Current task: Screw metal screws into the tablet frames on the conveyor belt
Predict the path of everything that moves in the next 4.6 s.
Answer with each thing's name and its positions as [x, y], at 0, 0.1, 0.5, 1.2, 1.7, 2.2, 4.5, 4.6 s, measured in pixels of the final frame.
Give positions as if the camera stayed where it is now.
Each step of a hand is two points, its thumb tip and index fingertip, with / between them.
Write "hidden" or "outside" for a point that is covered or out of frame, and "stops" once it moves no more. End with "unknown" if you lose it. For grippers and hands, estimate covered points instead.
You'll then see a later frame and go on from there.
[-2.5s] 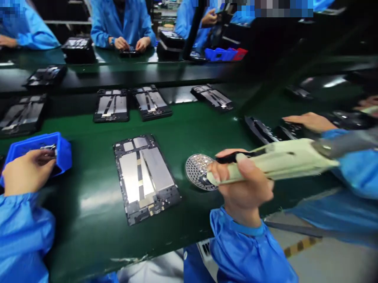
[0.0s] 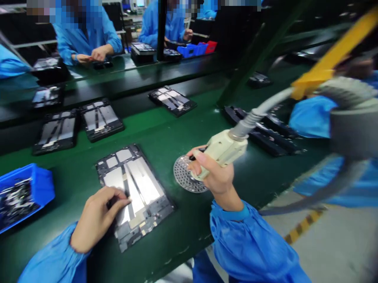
cream electric screwdriver: [220, 153] [217, 154] [201, 166] [86, 136] [85, 139] [79, 128] [218, 157] [214, 157]
small thin metal bracket: [127, 200] [117, 181] [107, 164] [113, 162] [113, 162] [109, 163] hidden hidden
left hand: [127, 193]/[123, 198] [115, 179]/[112, 182] [105, 163]/[104, 165] [110, 163]/[109, 166] [110, 163]/[112, 165] [107, 166]/[108, 165] unknown

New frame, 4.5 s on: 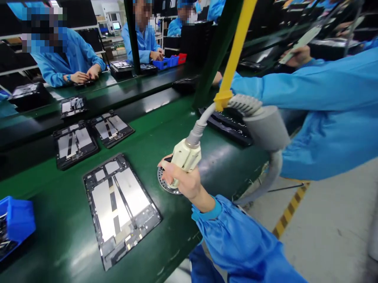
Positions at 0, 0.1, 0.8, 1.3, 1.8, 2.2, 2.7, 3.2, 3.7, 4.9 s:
cream electric screwdriver: [184, 160] [182, 160] [180, 162] [119, 226] [104, 248] [127, 236] [192, 162] [190, 160] [175, 168] [65, 158]
small thin metal bracket: hidden hidden hidden [63, 208] [135, 196] [131, 199] [116, 192] [95, 182] [90, 175] [100, 174]
right hand: [160, 162]/[169, 176] [158, 163]/[167, 177] [156, 167]/[163, 172] [91, 253]/[105, 238] [93, 272]/[102, 251] [123, 233]/[119, 215] [172, 162]/[170, 166] [169, 161]/[168, 166] [164, 160]/[160, 165] [43, 163]/[60, 167]

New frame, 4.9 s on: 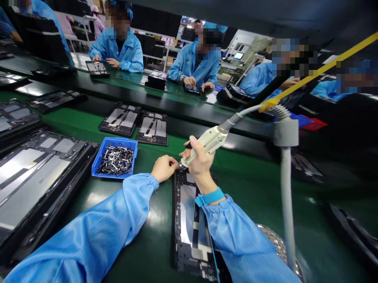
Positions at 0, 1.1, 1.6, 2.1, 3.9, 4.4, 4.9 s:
cream electric screwdriver: [205, 145] hidden hidden [372, 281] outside outside outside
black tablet frame with silver panels: [196, 222] [200, 146] [212, 136] stops
black tablet frame with silver panels: [153, 128] [153, 128] [147, 122] [138, 115] [204, 228] stops
left hand: [175, 166]/[178, 167] [206, 166]/[207, 156] unknown

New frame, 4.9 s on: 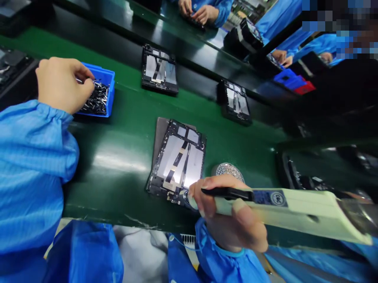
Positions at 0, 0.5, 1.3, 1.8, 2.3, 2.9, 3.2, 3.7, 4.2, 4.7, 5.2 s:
cream electric screwdriver: [278, 206] [262, 215] [337, 199] [321, 194] [358, 203] [274, 116] [232, 84] [226, 85] [212, 88] [206, 89] outside
small thin metal bracket: [96, 80] [187, 128] [192, 151] [187, 128] [176, 118] [173, 122] [175, 121] [175, 121] [174, 120] [170, 118] hidden
left hand: [91, 83]/[90, 77] [178, 129]/[182, 128] [198, 148]/[183, 149] [190, 129]/[179, 127] [174, 114]/[171, 116] [169, 119]/[169, 121] [170, 120]/[170, 121] [171, 120]/[172, 121] [169, 119]/[172, 121] [166, 118]/[168, 121] [155, 122]/[148, 126]
right hand: [239, 207]/[207, 186] [218, 208]/[197, 194] [316, 179]/[282, 176] [300, 173]/[275, 172] [347, 185]/[303, 175] [250, 101]/[228, 111] [216, 68]/[202, 84] [211, 68]/[199, 83] [199, 75]/[190, 86] [193, 73]/[187, 90] outside/[322, 74]

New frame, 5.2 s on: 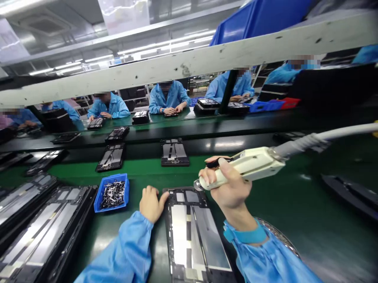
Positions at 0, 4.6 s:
left hand: [166, 196]/[162, 202] [141, 212]/[144, 217]

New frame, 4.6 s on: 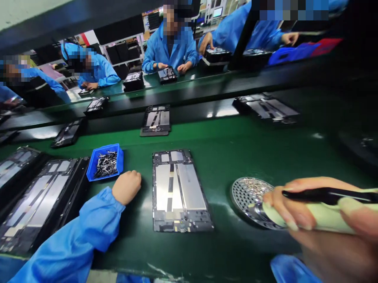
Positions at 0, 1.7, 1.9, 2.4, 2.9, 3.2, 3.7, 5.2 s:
cream electric screwdriver: hidden [262, 229] [372, 198] [353, 184] [341, 182] [352, 189] [313, 177] [200, 143]
small thin metal bracket: hidden [179, 168] [184, 172] [168, 161] [157, 152] [158, 149] [158, 155] [183, 179]
left hand: [135, 179]/[138, 183] [177, 174]/[175, 184] [179, 174]/[178, 182] unknown

